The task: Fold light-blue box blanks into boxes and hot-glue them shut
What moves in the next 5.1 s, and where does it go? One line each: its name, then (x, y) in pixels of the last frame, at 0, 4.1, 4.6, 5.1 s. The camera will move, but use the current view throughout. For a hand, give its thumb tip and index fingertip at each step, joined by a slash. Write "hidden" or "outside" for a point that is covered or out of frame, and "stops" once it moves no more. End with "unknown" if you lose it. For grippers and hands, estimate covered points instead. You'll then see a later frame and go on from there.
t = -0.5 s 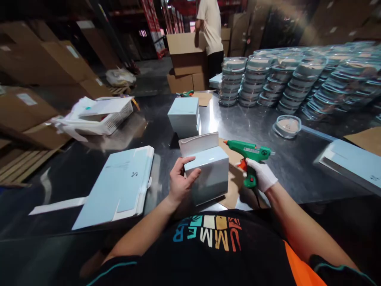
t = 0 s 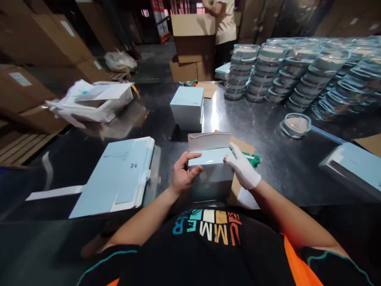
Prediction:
light-blue box: (211, 167) hidden (208, 115) (208, 115)
light-blue box: (115, 176) hidden (194, 158) (203, 171)

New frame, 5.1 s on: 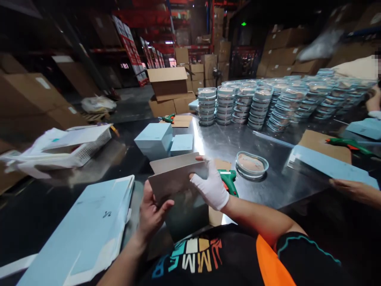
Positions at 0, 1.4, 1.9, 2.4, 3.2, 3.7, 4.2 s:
green hot glue gun: (229, 179) hidden (207, 178) (218, 176) (220, 176) stops
light-blue box: (182, 195) (176, 196) (171, 185) (175, 193) (181, 191) (185, 195) hidden
left hand: (169, 198)/(159, 179) (170, 194)/(163, 179) (177, 193)/(169, 180) (159, 190)/(157, 178) (172, 202)/(165, 185) (185, 213)/(183, 192) unknown

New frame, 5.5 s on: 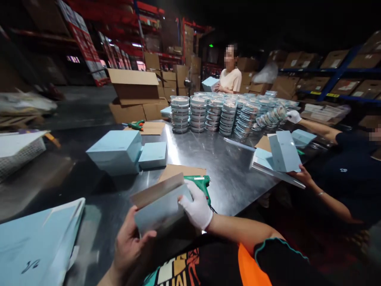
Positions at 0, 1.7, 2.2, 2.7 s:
green hot glue gun: (201, 184) (189, 176) (196, 184) (193, 180)
light-blue box: (162, 207) (155, 199) (152, 204) (157, 205)
left hand: (153, 229)/(147, 212) (150, 209)/(139, 200) (137, 209)/(132, 197) (141, 215)/(132, 202)
right hand: (178, 199)/(177, 186) (185, 190)/(189, 189) (199, 172)/(202, 179) (168, 205)/(169, 184)

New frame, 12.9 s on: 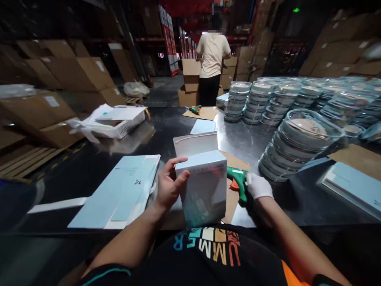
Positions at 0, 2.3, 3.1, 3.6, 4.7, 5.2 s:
green hot glue gun: hidden (242, 178) (242, 178) hidden hidden (244, 167)
light-blue box: (202, 183) (201, 156) (206, 170) (210, 181) (200, 179) (203, 178)
lidded glass container: (311, 129) (316, 91) hidden hidden hidden hidden
left hand: (191, 169)/(187, 161) (187, 177)/(177, 158) unknown

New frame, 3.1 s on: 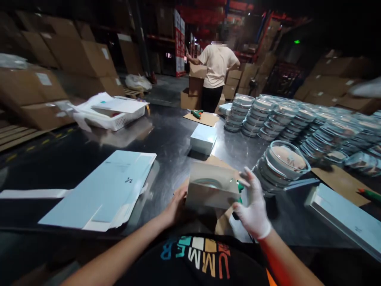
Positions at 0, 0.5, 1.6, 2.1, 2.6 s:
green hot glue gun: (240, 189) hidden hidden (242, 178) (235, 209)
light-blue box: (204, 177) (207, 189) (198, 186) (201, 186) (202, 188)
right hand: (234, 196)/(247, 168) (220, 183)/(223, 170) unknown

